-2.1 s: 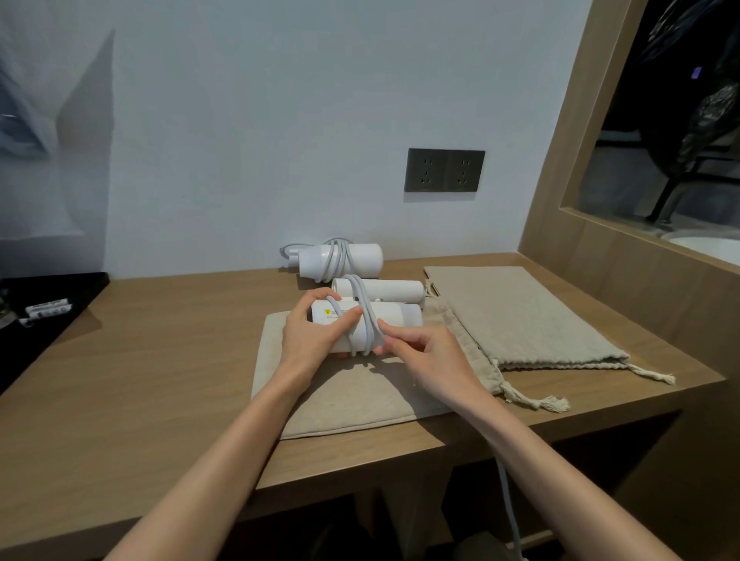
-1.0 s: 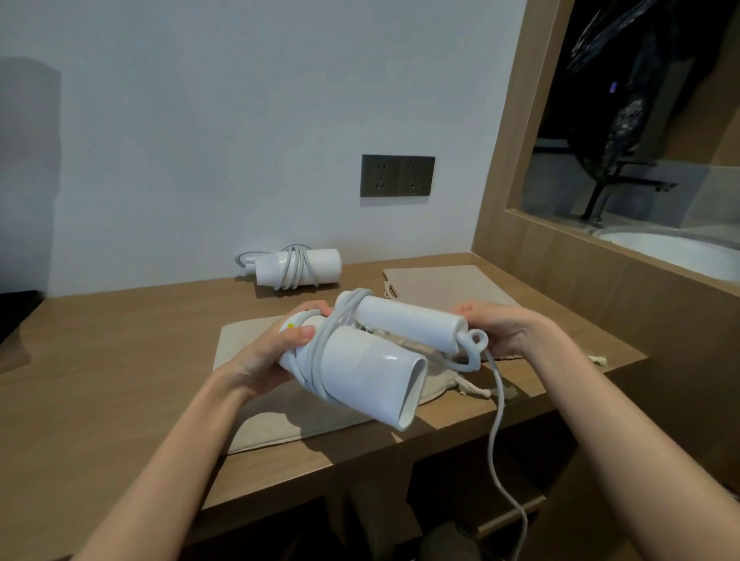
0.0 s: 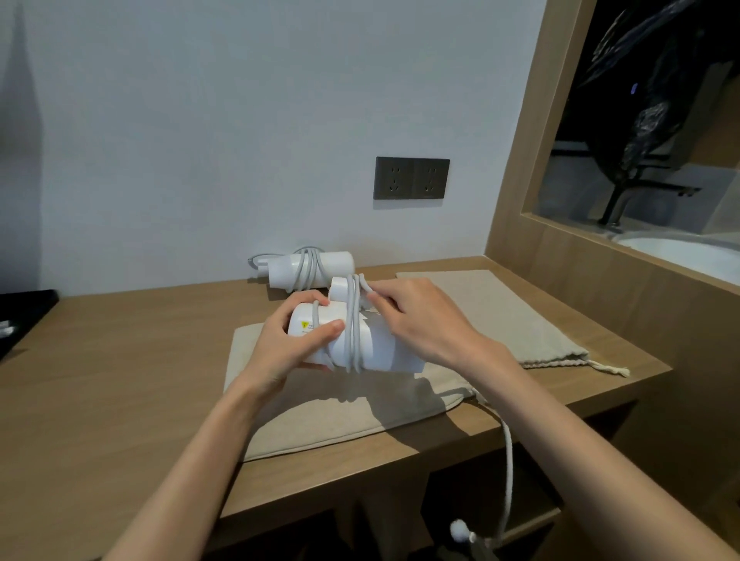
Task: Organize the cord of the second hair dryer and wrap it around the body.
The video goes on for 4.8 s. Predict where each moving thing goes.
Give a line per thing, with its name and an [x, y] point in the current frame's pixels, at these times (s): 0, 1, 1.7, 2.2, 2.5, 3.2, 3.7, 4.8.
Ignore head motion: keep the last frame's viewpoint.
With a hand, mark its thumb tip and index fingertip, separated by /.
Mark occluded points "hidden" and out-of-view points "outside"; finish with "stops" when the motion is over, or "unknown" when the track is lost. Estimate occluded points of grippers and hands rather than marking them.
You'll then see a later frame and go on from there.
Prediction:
white hair dryer with gray cord: [358, 330] [308, 284] [352, 315] [375, 352] [388, 372] [365, 334] [332, 321] [332, 325]
left hand: [343, 326]/[330, 308] [282, 288]/[275, 282] [316, 314]/[322, 304] [335, 345]/[347, 321] [355, 366]/[363, 336] [354, 335]/[338, 311] [319, 312]/[305, 302] [312, 297]/[316, 280]
right hand: [372, 291]/[381, 317] [340, 328]/[328, 309] [400, 348]/[405, 352] [435, 333]/[433, 337] [408, 315]/[415, 323] [384, 253]/[386, 277] [344, 283]/[354, 300] [342, 327]/[340, 307]

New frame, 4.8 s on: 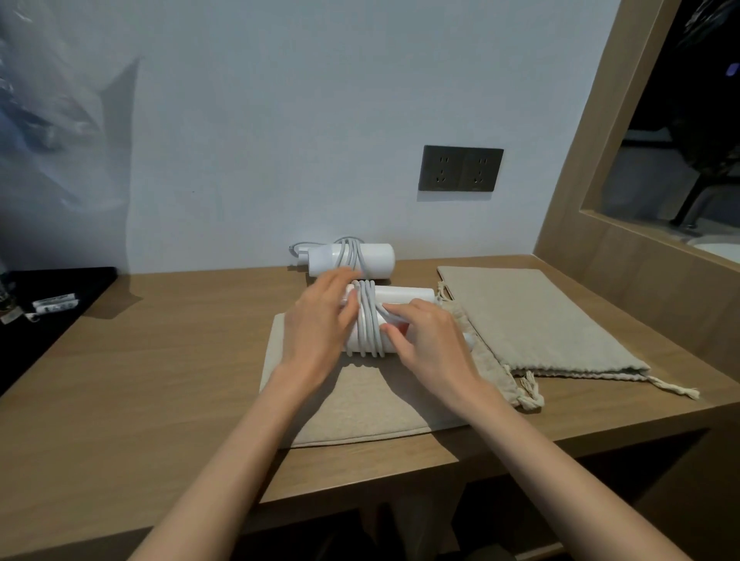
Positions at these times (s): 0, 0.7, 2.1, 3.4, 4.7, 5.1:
white hair dryer with gray cord: [371, 319] [379, 317] [375, 312] [385, 280] [393, 271] [390, 273]
left hand: [354, 289]/[358, 272] [373, 298]/[383, 280] [450, 364]/[409, 356] [399, 279]/[424, 263] [426, 262]/[425, 256] [413, 259]/[415, 267]
right hand: [382, 322]/[381, 302] [386, 332]/[387, 315] [445, 332]/[459, 324] [434, 259]/[437, 265] [443, 242]/[435, 250] [444, 244]/[435, 246]

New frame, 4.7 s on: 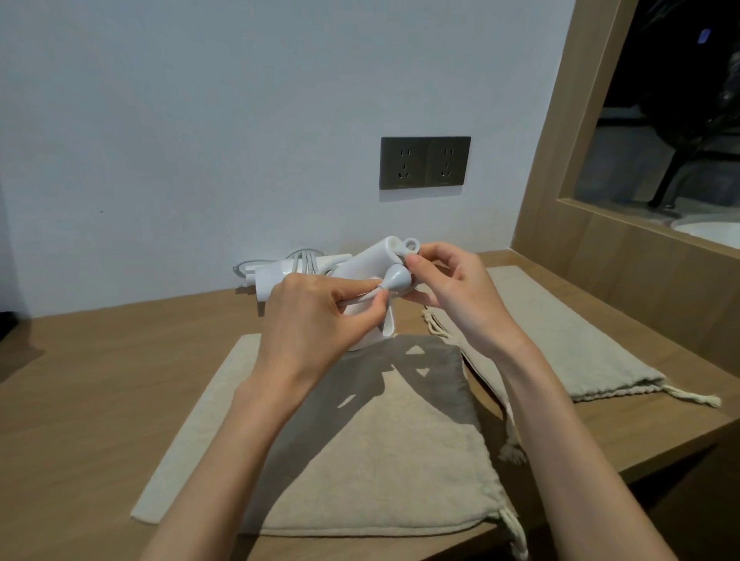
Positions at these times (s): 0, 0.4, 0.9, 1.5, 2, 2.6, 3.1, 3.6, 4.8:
white hair dryer with gray cord: [347, 298] [343, 302] [343, 307] [328, 304] [286, 305] [275, 306] [282, 310] [288, 313] [293, 319]
left hand: [384, 288]/[385, 278] [367, 285]/[372, 294] [370, 289]/[378, 284] [340, 283]/[350, 279] [258, 251]/[260, 239] [247, 250]/[245, 233] [256, 250]/[259, 235] [257, 253]/[261, 246] [279, 254]/[274, 247]
right hand: [407, 256]/[399, 265] [408, 259]/[398, 261] [398, 273]/[394, 272] [378, 256]/[374, 262] [297, 209]/[295, 222] [288, 250]/[293, 242] [301, 261]/[298, 247] [299, 256]/[305, 244] [291, 261]/[307, 245]

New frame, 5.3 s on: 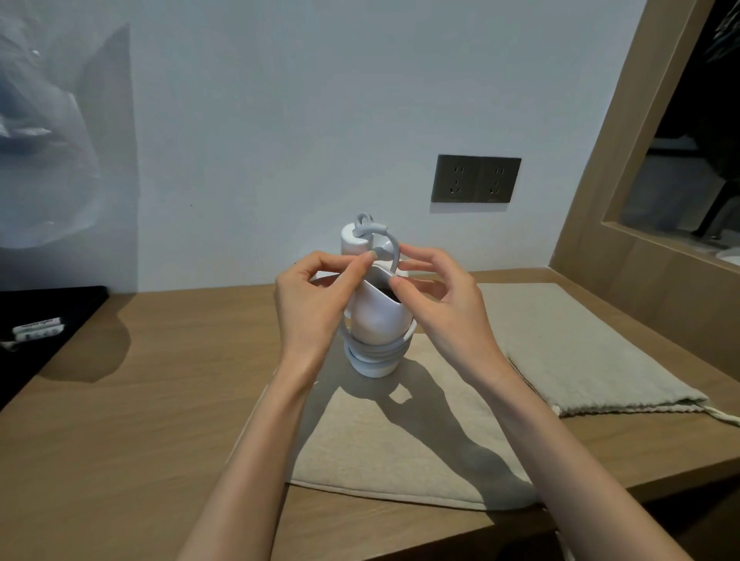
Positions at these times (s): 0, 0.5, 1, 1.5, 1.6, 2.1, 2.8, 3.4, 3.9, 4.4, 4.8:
white hair dryer with gray cord: [376, 312] [379, 315] [370, 327] [368, 328] [371, 330] [386, 335] [395, 358] [403, 375] [398, 375] [395, 369] [393, 371]
left hand: [366, 253]/[361, 261] [355, 270]/[352, 269] [367, 267]/[358, 237] [345, 259]/[350, 248] [346, 260]/[351, 253] [350, 265]/[360, 260] [327, 317]/[334, 273] [402, 343]/[380, 323] [392, 343]/[377, 323] [399, 322]/[381, 320] [384, 324]/[385, 326]
right hand: [392, 277]/[395, 246] [397, 273]/[397, 252] [387, 282]/[376, 283] [413, 281]/[407, 277] [420, 281]/[415, 279] [433, 281]/[423, 271] [400, 281]/[390, 279] [397, 291]/[384, 295] [401, 293]/[393, 294] [412, 312]/[404, 312] [419, 313]/[410, 317]

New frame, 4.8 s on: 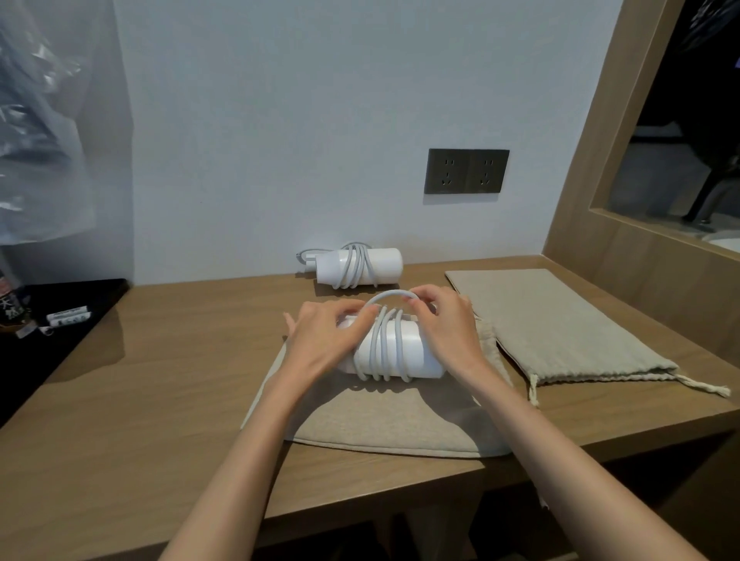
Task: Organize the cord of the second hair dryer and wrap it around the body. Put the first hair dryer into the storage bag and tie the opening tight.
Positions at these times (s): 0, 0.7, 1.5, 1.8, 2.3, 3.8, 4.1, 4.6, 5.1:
white hair dryer with gray cord: [385, 345] [382, 343] [385, 342] [384, 343] [393, 319] [469, 260] stops
beige drawstring storage bag: [379, 387] [379, 387] [379, 387] [379, 387] [379, 387] [379, 387] [379, 387] [369, 398] [385, 261]
left hand: [374, 301]/[378, 305] [350, 306]/[371, 311] [349, 315]/[343, 295] [352, 319]/[342, 298] [365, 300]/[350, 272] [444, 255]/[435, 229] [397, 308]/[398, 293] [328, 332]/[333, 319] [265, 250]/[296, 228]
right hand: [409, 293]/[401, 298] [433, 279]/[426, 278] [444, 315]/[432, 337] [399, 363]/[425, 317] [420, 342]/[428, 307] [499, 260]/[501, 252] [465, 313]/[459, 301] [453, 336]/[460, 332] [489, 245]/[484, 241]

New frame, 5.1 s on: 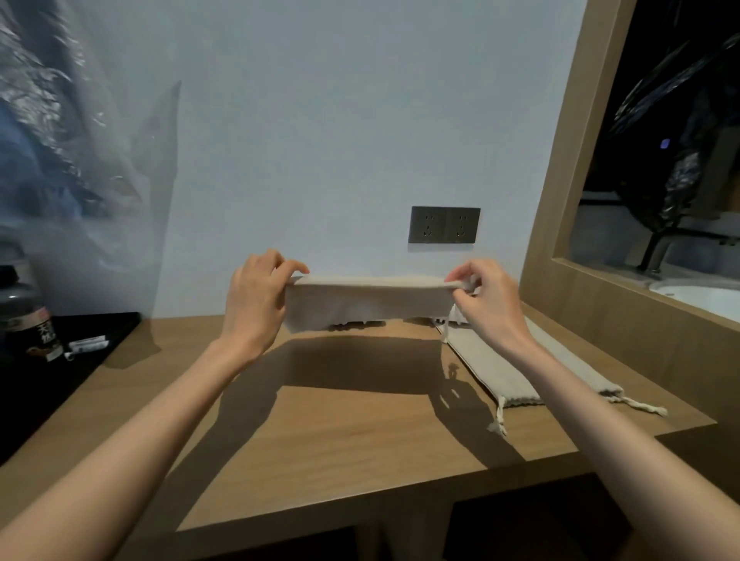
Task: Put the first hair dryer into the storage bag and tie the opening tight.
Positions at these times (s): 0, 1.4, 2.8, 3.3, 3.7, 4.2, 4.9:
white hair dryer with gray cord: [356, 324] [356, 324] [365, 290] [420, 307] [443, 345] [414, 366] [373, 354]
beige drawstring storage bag: [370, 298] [285, 377] [282, 382] [284, 372] [281, 370] [274, 367] [260, 369]
left hand: [271, 288]/[298, 271] [310, 356]/[323, 346] [321, 335]/[330, 333] [387, 383]/[358, 375] [360, 358]/[352, 367] [351, 336]/[346, 347] [346, 320]/[344, 327]
right hand: [454, 286]/[448, 283] [380, 333]/[384, 310] [370, 315]/[366, 272] [428, 334]/[424, 279] [453, 373]/[446, 315] [433, 385]/[411, 335] [383, 370]/[364, 334]

